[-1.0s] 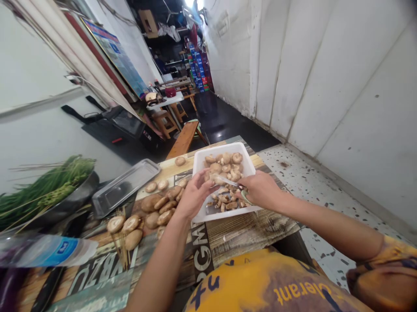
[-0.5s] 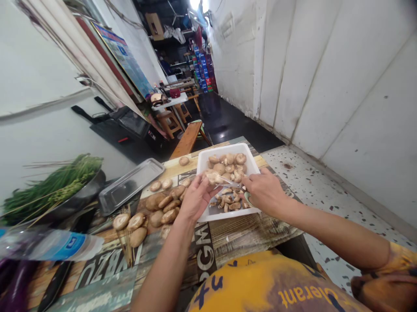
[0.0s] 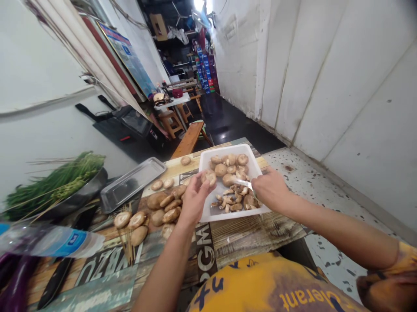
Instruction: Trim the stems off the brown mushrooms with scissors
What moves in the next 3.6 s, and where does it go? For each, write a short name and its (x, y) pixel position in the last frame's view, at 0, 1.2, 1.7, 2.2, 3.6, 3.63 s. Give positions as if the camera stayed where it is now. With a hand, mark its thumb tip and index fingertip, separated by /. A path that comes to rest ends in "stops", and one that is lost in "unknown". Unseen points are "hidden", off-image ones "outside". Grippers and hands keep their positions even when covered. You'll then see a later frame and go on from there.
scissors with green handle: (249, 185) (261, 190) (266, 190) (266, 189) (253, 182) (253, 180)
brown mushroom: (209, 178) (186, 184) hidden hidden hidden hidden
brown mushroom: hidden hidden hidden (234, 168) (226, 181) (224, 179)
left hand: (210, 179)/(208, 172) (188, 185)/(185, 190) (231, 176)/(233, 179) (233, 179)/(234, 169) (223, 188)/(223, 172) (223, 188)/(221, 172)
right hand: (253, 184)/(256, 191) (257, 192)/(261, 191) (262, 196)/(266, 190) (259, 197)/(266, 185) (256, 186)/(263, 183) (256, 187)/(264, 183)

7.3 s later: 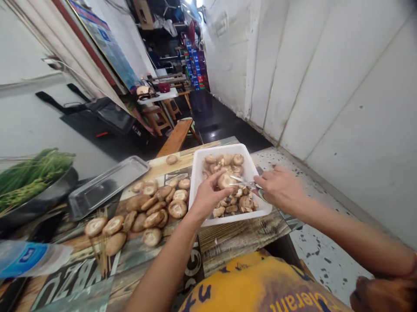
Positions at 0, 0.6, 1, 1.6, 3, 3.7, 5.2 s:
scissors with green handle: (251, 185) (253, 191) (251, 190) (249, 188) (262, 189) (268, 191) (246, 185)
brown mushroom: (225, 180) (230, 189) (227, 192) (215, 181) hidden (151, 204) (151, 204)
left hand: (235, 189)/(226, 169) (239, 194)/(227, 173) (235, 200)/(233, 181) (216, 188)/(214, 169) (156, 204)/(152, 197) (235, 184)/(238, 175) (227, 195)/(223, 181)
right hand: (256, 187)/(261, 185) (254, 197)/(262, 189) unknown

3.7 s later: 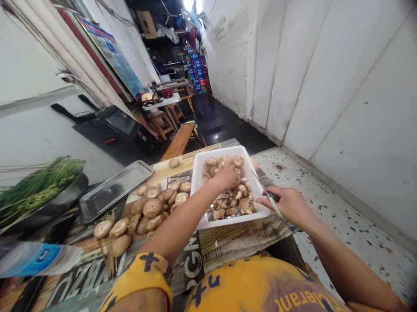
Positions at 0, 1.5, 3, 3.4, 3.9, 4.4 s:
scissors with green handle: (267, 192) (244, 187) (233, 194) (233, 197) (269, 192) (270, 196)
brown mushroom: hidden (218, 187) (210, 183) (210, 189) hidden hidden
left hand: (235, 185)/(238, 176) (223, 197)/(221, 184) (216, 191)/(204, 170) (218, 193)/(206, 175) unknown
right hand: (257, 199)/(265, 200) (251, 188)/(255, 185) (229, 205)/(237, 195) (231, 206)/(239, 199) (259, 195)/(270, 197) (261, 197)/(269, 200)

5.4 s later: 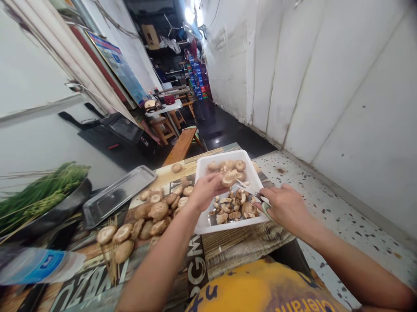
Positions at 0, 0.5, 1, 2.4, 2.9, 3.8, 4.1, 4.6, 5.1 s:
scissors with green handle: (257, 197) (254, 192) (253, 194) hidden (244, 196) (232, 188) (246, 197) (244, 200) (244, 204)
brown mushroom: (229, 179) (228, 186) (231, 193) (224, 182) (217, 191) (190, 189) (133, 214) hidden hidden
left hand: (224, 174)/(226, 177) (229, 180)/(226, 184) (228, 187)/(231, 188) (222, 191)/(221, 179) (217, 195)/(218, 182) (184, 191)/(184, 186) (126, 211)/(128, 215) (180, 178)/(177, 175) (219, 167)/(210, 167)

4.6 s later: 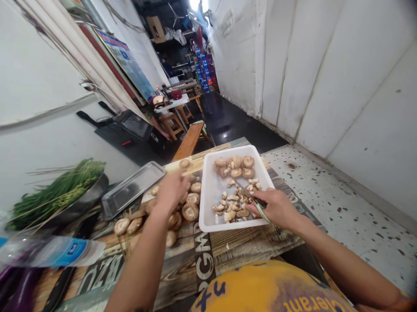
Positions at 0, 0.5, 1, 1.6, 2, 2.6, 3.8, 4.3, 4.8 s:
scissors with green handle: (253, 199) (252, 204) (256, 189) (252, 187) (250, 191) (248, 195) (253, 203) (253, 200) (257, 198)
brown mushroom: hidden hidden (225, 168) (230, 182) (229, 186) (217, 183) hidden (180, 182) hidden
left hand: (187, 175)/(184, 172) (226, 163)/(217, 163) (232, 177)/(222, 163) (237, 195)/(228, 172) (234, 194)/(226, 175) (227, 190)/(215, 172) unknown
right hand: (248, 205)/(252, 202) (246, 208)/(252, 206) (255, 195)/(259, 193) (253, 196)/(262, 190) unknown

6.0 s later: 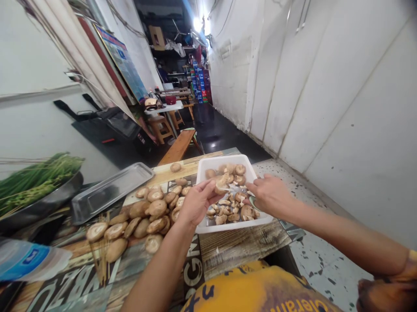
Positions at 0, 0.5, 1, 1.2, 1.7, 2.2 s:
scissors with green handle: (244, 189) (246, 193) (248, 186) (252, 192) (242, 196) (240, 202)
brown mushroom: (222, 185) (225, 189) (223, 193) (218, 185) (219, 181) (217, 186)
left hand: (218, 181)/(221, 181) (222, 185)/(225, 189) (217, 191)/(223, 184) (216, 188)/(220, 179) (225, 190)/(218, 171) (220, 190)/(217, 177)
right hand: (245, 198)/(252, 191) (247, 201)/(256, 198) (250, 186)/(257, 184) (251, 198)/(260, 192) (239, 207)/(247, 197) (237, 210)/(241, 202)

